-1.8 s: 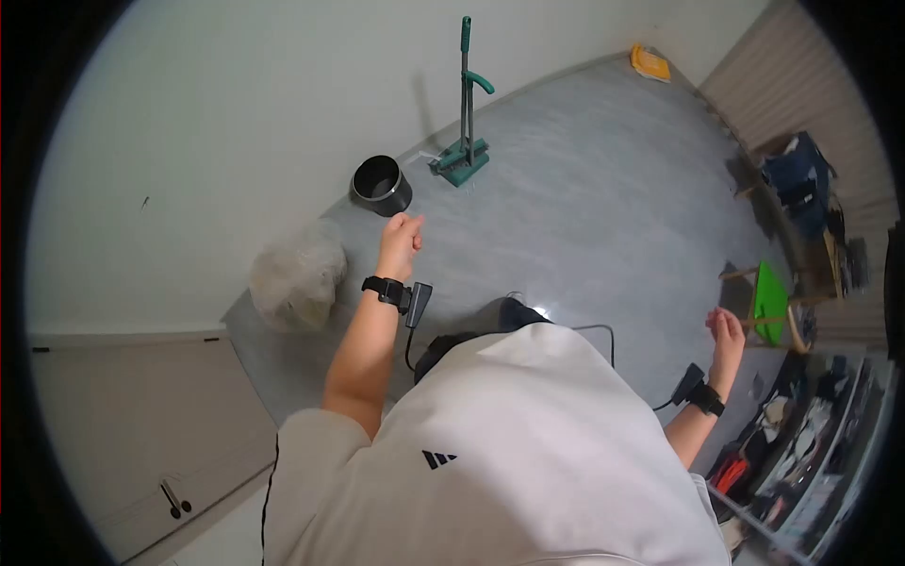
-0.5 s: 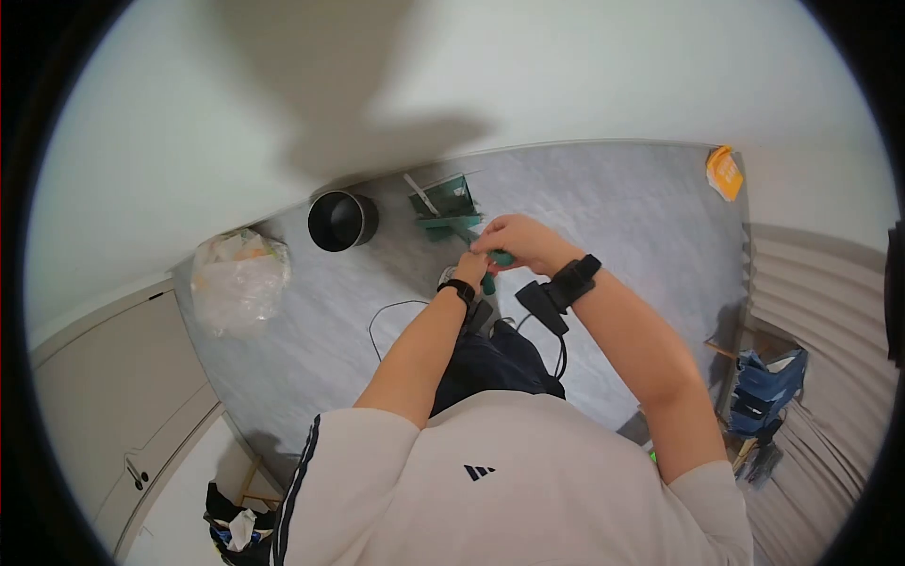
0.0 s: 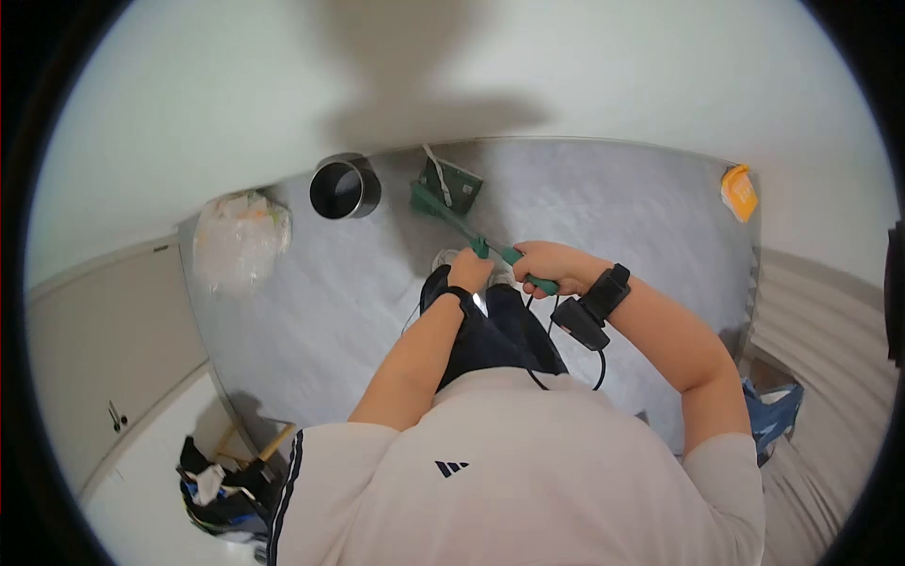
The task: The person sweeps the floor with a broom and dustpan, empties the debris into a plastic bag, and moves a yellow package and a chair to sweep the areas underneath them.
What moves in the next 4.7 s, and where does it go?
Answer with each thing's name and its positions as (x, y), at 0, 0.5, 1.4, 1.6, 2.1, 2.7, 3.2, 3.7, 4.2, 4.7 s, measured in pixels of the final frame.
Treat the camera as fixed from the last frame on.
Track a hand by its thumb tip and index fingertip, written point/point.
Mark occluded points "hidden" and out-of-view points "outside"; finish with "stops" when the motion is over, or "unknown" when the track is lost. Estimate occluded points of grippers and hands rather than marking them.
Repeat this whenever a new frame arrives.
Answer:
green broom with grey handle: (467, 232) (520, 244) (488, 301) (441, 298) (389, 230) (395, 186) (395, 163) stops
green long-handled dustpan: (452, 188) (457, 242) (355, 407) (310, 439) (235, 415) (187, 344) (147, 347) (126, 378) (180, 350) (276, 297)
left hand: (486, 261)/(476, 259) (438, 307)/(429, 305) (361, 472)/(362, 472) (339, 503)/(339, 504) (273, 534)/(272, 533) (203, 518)/(199, 513) (171, 475)/(168, 471) (168, 429)/(166, 425) (197, 401)/(197, 394) (216, 308)/(219, 304)
right hand: (514, 276)/(513, 271) (621, 305)/(594, 283) (519, 321)/(523, 323) (465, 305)/(468, 305) (382, 180)/(384, 177) (390, 102)/(399, 103) (215, 306)/(220, 306) (159, 378)/(163, 382) (237, 405)/(239, 410) (300, 431)/(305, 430)

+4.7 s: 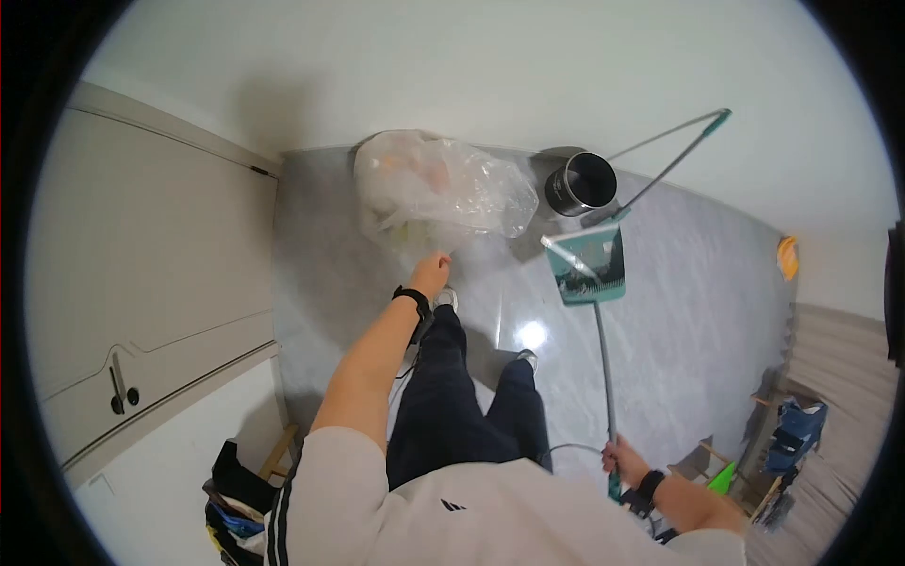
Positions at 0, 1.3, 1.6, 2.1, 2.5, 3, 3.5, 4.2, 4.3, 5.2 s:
green long-handled dustpan: (588, 269) (486, 238) (469, 221) (484, 139) (487, 149) (449, 163) (410, 189) (367, 187) (370, 195) (361, 196)
translucent plastic trash bag: (438, 188) (451, 140) (439, 134) (418, 131) (412, 147) (379, 140) (347, 198) (329, 207) (331, 213) (381, 233)
left hand: (444, 265)/(446, 260) (402, 87)/(384, 99) (403, 109)/(399, 115) (441, 181)/(440, 176) (434, 186)/(429, 179) (418, 255)/(404, 230) (387, 285)/(377, 273) (387, 265)/(374, 243) (389, 265)/(373, 248) (365, 260)/(343, 251)
right hand: (607, 444)/(610, 443) (569, 515)/(576, 492) (580, 466)/(579, 452) (563, 333)/(570, 322) (557, 345)/(569, 340) (561, 398)/(570, 375) (593, 422)/(600, 380) (560, 420)/(567, 379) (557, 399)/(556, 373) (567, 381)/(567, 349)

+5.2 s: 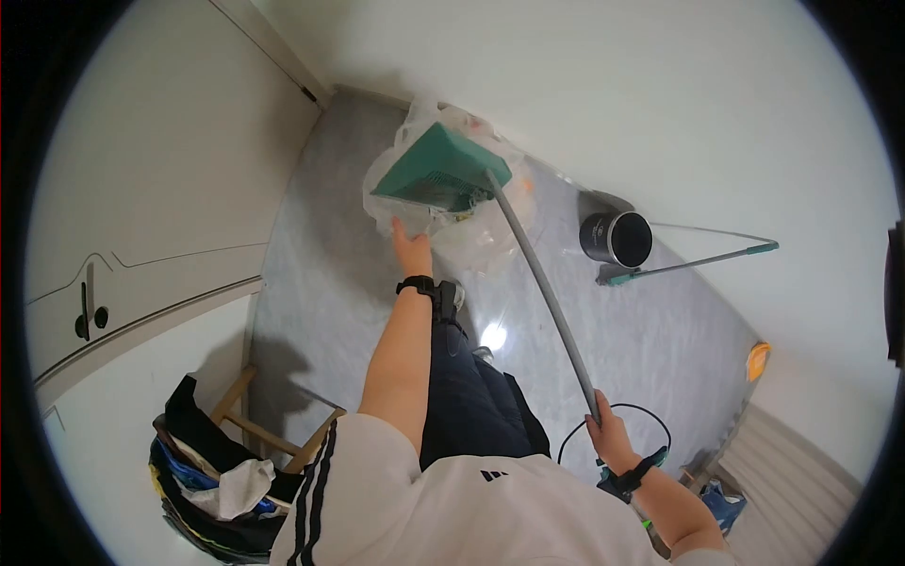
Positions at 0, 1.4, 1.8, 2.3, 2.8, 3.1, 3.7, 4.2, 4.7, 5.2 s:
green long-handled dustpan: (447, 171) (444, 187) (446, 168) (457, 160) (445, 144) (462, 155) (616, 203) (613, 298) (621, 348) (674, 388)
translucent plastic trash bag: (455, 219) (451, 229) (450, 211) (448, 220) (447, 200) (450, 208) (453, 170) (470, 162) stops
left hand: (418, 235)/(395, 216) (414, 245)/(394, 220) (415, 232)/(396, 210) (411, 225)/(388, 205) (412, 228)/(389, 208) (418, 220)/(399, 197) (422, 211)/(402, 190) (480, 235)/(474, 209) (619, 382)/(603, 400) (670, 402)/(662, 417)
right hand: (588, 419)/(596, 391) (595, 407)/(598, 394) (594, 404)/(597, 392) (578, 419)/(578, 413) (592, 397)/(607, 404) (585, 398)/(594, 410) (607, 427)/(611, 439) (591, 394)/(593, 405) (601, 374)/(586, 378) (644, 387)/(632, 399)

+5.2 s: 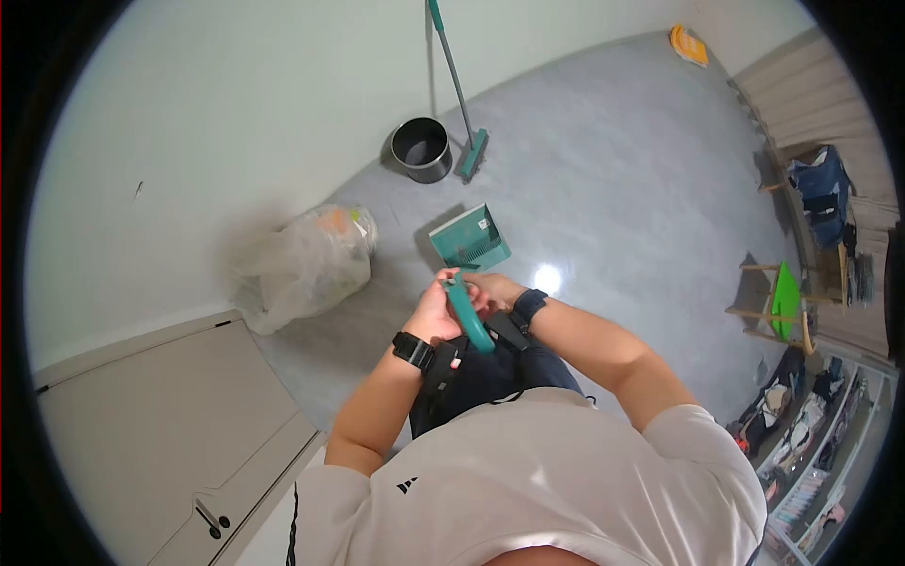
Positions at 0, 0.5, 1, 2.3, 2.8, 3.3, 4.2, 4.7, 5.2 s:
green broom with grey handle: (460, 96) (460, 96) (460, 96) (545, 166) (527, 127) (594, 194) (600, 213) (475, 207) (518, 190)
green long-handled dustpan: (470, 242) (413, 246) (386, 183) (466, 230) (475, 220) (485, 223) (474, 229) stops
black round waste bin: (421, 150) (421, 150) (421, 150) (421, 150) (421, 150) (421, 150) (421, 150) (421, 150) (461, 139)
left hand: (455, 266)/(467, 283) (390, 249)/(403, 254) (371, 227)/(396, 230) (460, 275)/(482, 284) (473, 285)/(495, 291) (482, 294)/(506, 300) stops
right hand: (462, 272)/(464, 291) (546, 99)/(542, 97) (445, 41)/(434, 56) (612, 180)/(602, 165) (590, 145)/(586, 136) (677, 220)/(672, 206) (677, 223)/(669, 209) (543, 204)/(536, 212) (599, 204)/(593, 209)

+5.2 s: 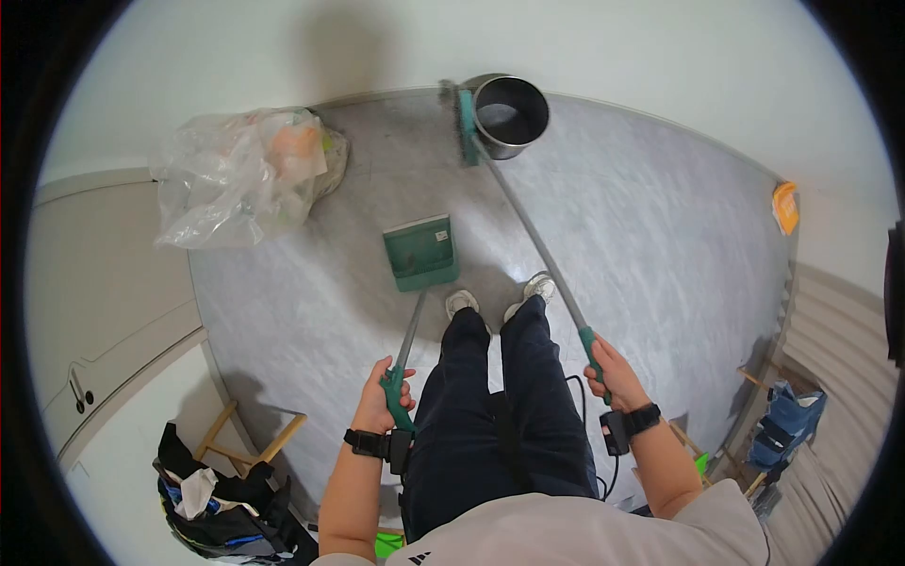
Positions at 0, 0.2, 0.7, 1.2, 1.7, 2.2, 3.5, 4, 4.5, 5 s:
green broom with grey handle: (526, 224) (568, 233) (513, 162) (496, 193) (496, 237) (363, 169) (359, 173) (458, 238) (440, 286) (418, 243)
green long-handled dustpan: (421, 256) (418, 257) (415, 259) (416, 259) (390, 272) (385, 281) (370, 316) (356, 327) (350, 329) (369, 349)
black round waste bin: (509, 115) (553, 115) (578, 122) stops
left hand: (387, 357)/(412, 373) (388, 358)/(412, 375) (390, 360)/(414, 376) (393, 361)/(417, 376) (389, 371)/(412, 386) (399, 384)/(422, 395) (368, 423)/(393, 431) (363, 427)/(390, 433) (364, 429)/(390, 434) (367, 449)/(394, 454)
right hand: (595, 344)/(586, 333) (617, 358)/(612, 346) (589, 260)/(593, 238) (569, 275)/(572, 253) (591, 336)/(594, 312) (411, 203)/(414, 199) (402, 205)/(408, 196) (542, 304)/(543, 279) (568, 359)/(560, 332) (528, 265)/(512, 247)

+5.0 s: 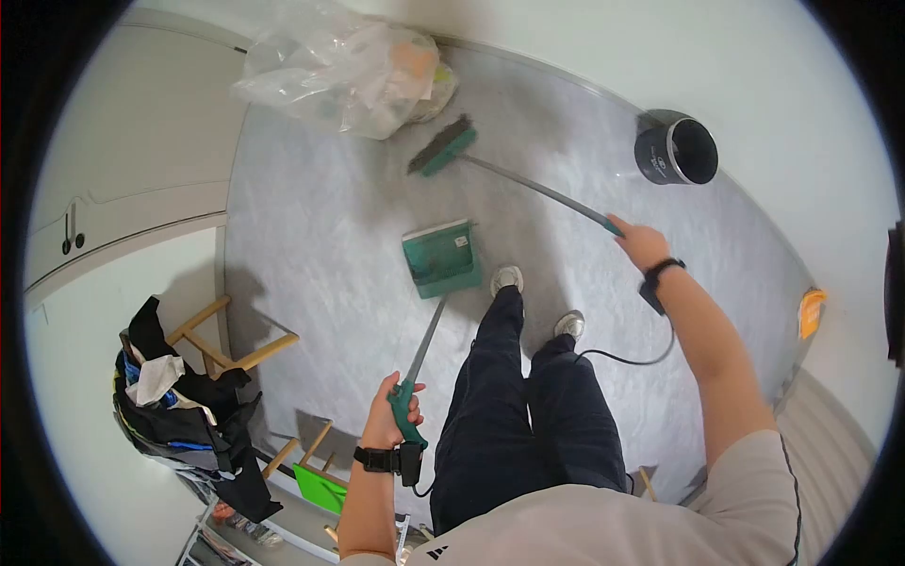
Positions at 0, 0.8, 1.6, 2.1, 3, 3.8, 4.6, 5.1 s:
green broom with grey handle: (523, 181) (601, 222) (606, 257) (677, 359) (744, 265) (583, 407) (553, 383) (596, 427)
green long-handled dustpan: (441, 262) (458, 248) (477, 246) (510, 288) (575, 282) (495, 356) (441, 372) (466, 373)
left hand: (395, 372)/(421, 388) (399, 355)/(423, 371) (374, 361)/(397, 380) (415, 383)/(437, 397) (491, 398)/(500, 411) (392, 431)/(403, 444) (359, 427)/(357, 439) (370, 440)/(367, 414)
right hand: (620, 242)/(611, 220) (663, 337)/(668, 315) (678, 337)/(674, 314) (700, 448)/(707, 431) (727, 320)/(731, 315) (577, 497)/(590, 483) (557, 467)/(569, 454) (566, 508)/(576, 497)

